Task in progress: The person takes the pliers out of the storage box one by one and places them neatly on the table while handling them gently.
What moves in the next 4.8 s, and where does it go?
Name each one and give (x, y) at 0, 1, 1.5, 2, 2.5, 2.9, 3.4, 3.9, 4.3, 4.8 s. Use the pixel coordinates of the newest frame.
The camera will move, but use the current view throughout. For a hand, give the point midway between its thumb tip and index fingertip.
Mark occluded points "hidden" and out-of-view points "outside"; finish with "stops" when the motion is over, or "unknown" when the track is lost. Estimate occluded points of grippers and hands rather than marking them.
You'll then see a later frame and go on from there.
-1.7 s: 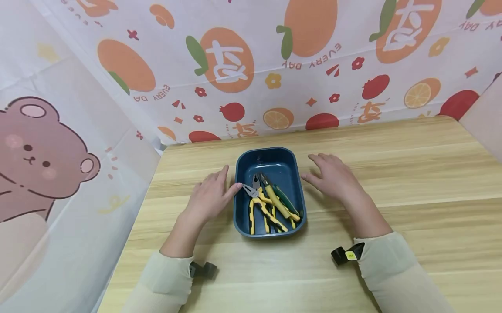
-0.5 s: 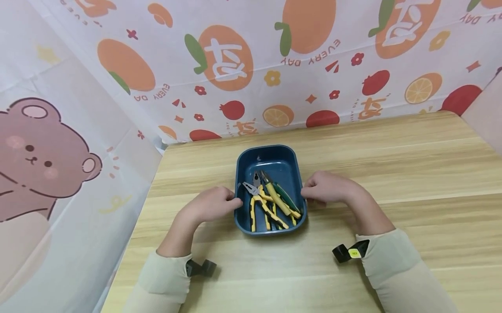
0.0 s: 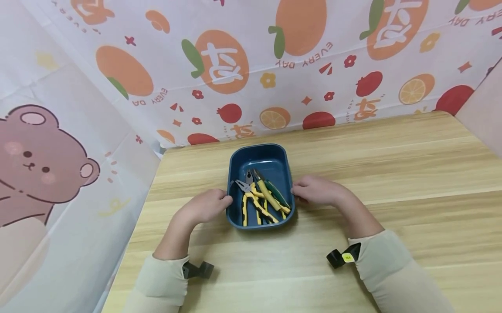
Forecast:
blue plastic storage box: (260, 186) (247, 173) stops
green and yellow pliers: (267, 190) (255, 176) (253, 176) stops
yellow and black combination pliers: (252, 196) (241, 182) stops
left hand: (216, 204) (206, 185) (209, 181) (206, 179) unknown
right hand: (282, 196) (262, 176) (261, 179) (261, 177) (262, 175) (262, 172) (253, 173) (243, 177) (239, 181) (238, 185)

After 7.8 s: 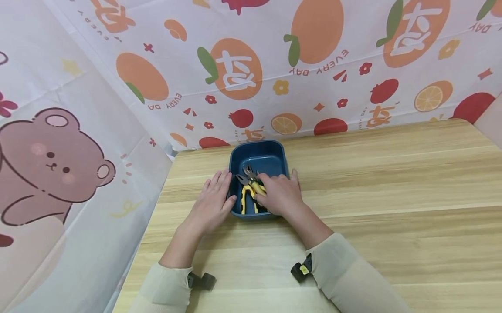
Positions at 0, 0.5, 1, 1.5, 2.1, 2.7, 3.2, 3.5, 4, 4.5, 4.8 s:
green and yellow pliers: (257, 183) (256, 181) (255, 180) (268, 164) (277, 161) (301, 166) (303, 173) stops
right hand: (242, 187) (240, 185) (242, 180) (248, 161) (253, 159) (280, 157) (285, 169) (286, 168) (285, 170) stops

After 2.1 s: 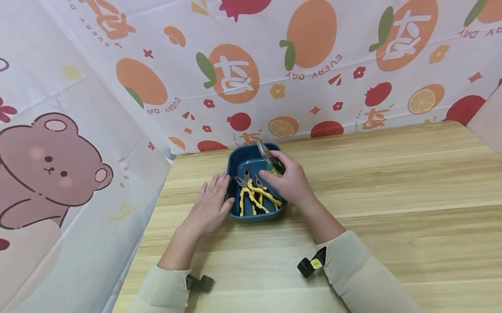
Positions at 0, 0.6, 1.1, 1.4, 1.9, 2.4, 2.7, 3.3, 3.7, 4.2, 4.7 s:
green and yellow pliers: (274, 163) (298, 167) (301, 174) stops
right hand: (250, 161) (277, 159) (282, 170) stops

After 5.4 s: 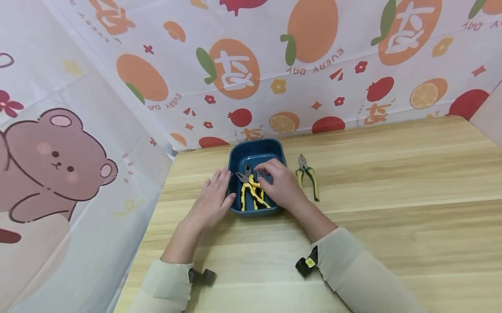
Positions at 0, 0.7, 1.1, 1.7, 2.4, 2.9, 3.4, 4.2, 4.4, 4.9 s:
yellow and black combination pliers: (252, 184) (251, 184) (251, 183) (251, 181) (251, 181) (251, 181) (251, 179) (255, 170) stops
right hand: (244, 173) (235, 188) (236, 190) (237, 188) (237, 187) (237, 187) (237, 182) (239, 180) (238, 179) (239, 169)

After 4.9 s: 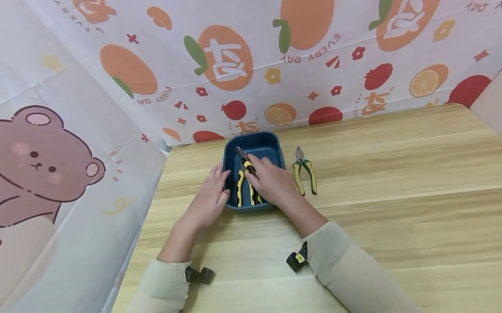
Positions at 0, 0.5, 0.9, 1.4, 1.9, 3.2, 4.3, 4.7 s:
yellow and black combination pliers: (250, 166) (259, 156) (273, 152) (297, 147) (307, 148) (323, 155) (322, 157) (322, 160)
right hand: (233, 165) (243, 152) (258, 137) (278, 130) (290, 130) (307, 140) (307, 149) (306, 149)

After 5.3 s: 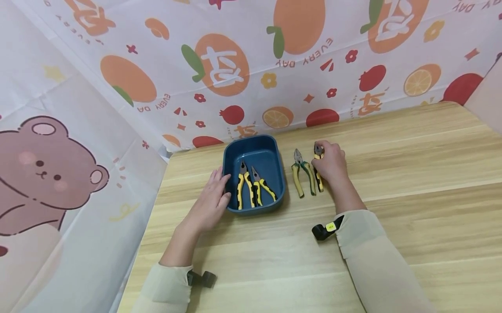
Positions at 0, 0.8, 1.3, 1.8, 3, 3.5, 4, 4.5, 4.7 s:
right hand: (303, 151) (298, 146) (259, 151) (243, 170) (236, 184) (237, 184) (236, 183) stops

